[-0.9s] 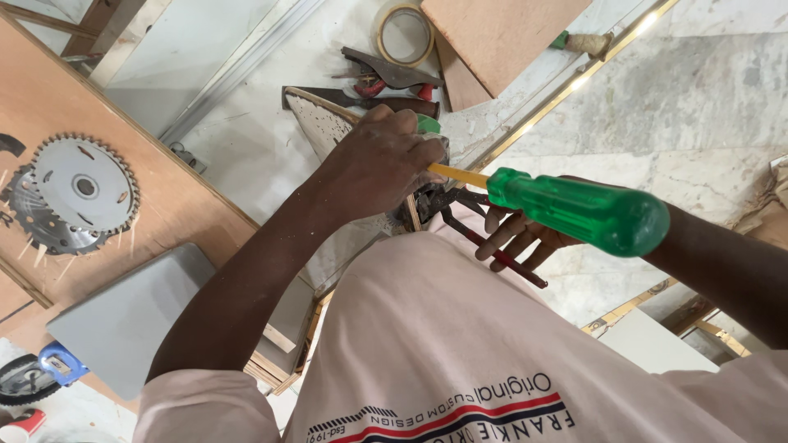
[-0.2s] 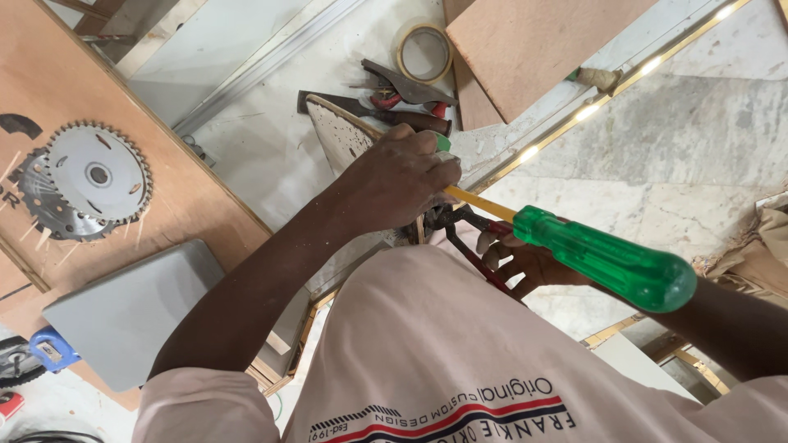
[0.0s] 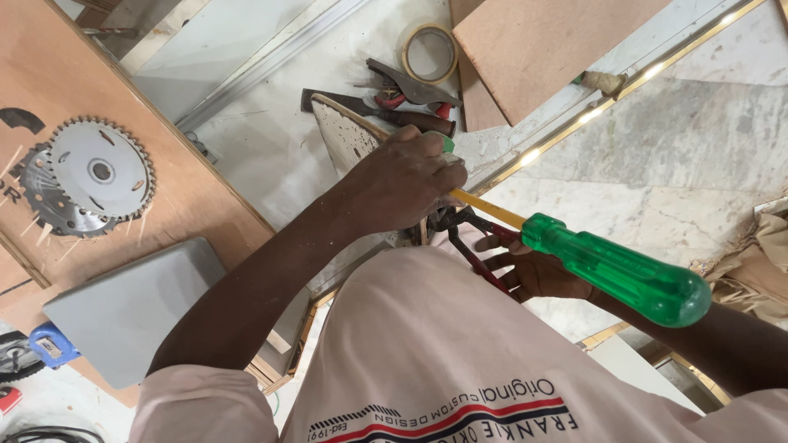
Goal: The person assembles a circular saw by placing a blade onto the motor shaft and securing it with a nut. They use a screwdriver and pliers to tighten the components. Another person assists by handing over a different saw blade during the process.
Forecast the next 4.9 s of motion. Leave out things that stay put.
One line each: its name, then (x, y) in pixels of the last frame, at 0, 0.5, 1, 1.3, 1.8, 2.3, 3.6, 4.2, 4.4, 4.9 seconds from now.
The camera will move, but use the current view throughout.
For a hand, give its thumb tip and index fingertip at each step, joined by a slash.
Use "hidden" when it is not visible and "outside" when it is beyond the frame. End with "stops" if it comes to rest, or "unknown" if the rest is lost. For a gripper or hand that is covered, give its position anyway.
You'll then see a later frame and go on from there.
green-handled screwdriver with yellow shaft: (550, 237) (557, 243) (562, 243) (556, 229) (528, 178) (487, 209) (439, 258) (442, 273) (457, 271) (462, 236)
red-handled pliers: (480, 241) (476, 241) (491, 251) (493, 256) (494, 261) (499, 272) (485, 247) (481, 236) (479, 239) (497, 245)
green circular saw with wooden base plate: (425, 206) (422, 207) (420, 208) (419, 208) (423, 216) (430, 214) (447, 169) (447, 162) (448, 163) (441, 179)
right hand: (513, 236)/(469, 254) (502, 252)/(462, 257) (500, 260)/(474, 262) (500, 270)/(478, 262) (496, 264)/(476, 248) (529, 269)/(492, 267) (497, 242)/(451, 267) (502, 240)/(458, 256) (497, 245)/(456, 259) (488, 249)/(458, 252)

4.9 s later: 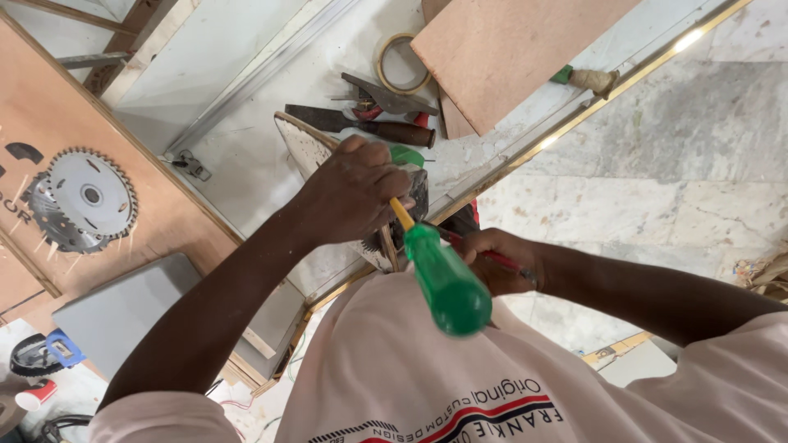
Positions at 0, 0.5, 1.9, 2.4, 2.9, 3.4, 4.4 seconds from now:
green-handled screwdriver with yellow shaft: (426, 249) (429, 187) (444, 119) (476, 128) (511, 153) (539, 170) (584, 204)
red-handled pliers: (474, 252) (464, 257) (457, 261) (462, 264) (457, 264) (463, 260) (464, 264)
green circular saw with wooden base plate: (401, 192) (391, 214) (398, 213) (401, 212) (396, 214) (386, 217) (381, 217)
left hand: (403, 209)/(395, 193) (401, 205)/(405, 177) (407, 202)/(389, 176) (416, 204)/(399, 179) (419, 209)/(408, 182) (422, 215)/(410, 192) (426, 217)/(413, 196)
right hand: (464, 257)/(437, 261) (475, 274)/(437, 246) (460, 268)/(433, 252) (465, 264)/(437, 254) (452, 273)/(435, 259) (471, 275)/(445, 260) (459, 287)/(443, 271)

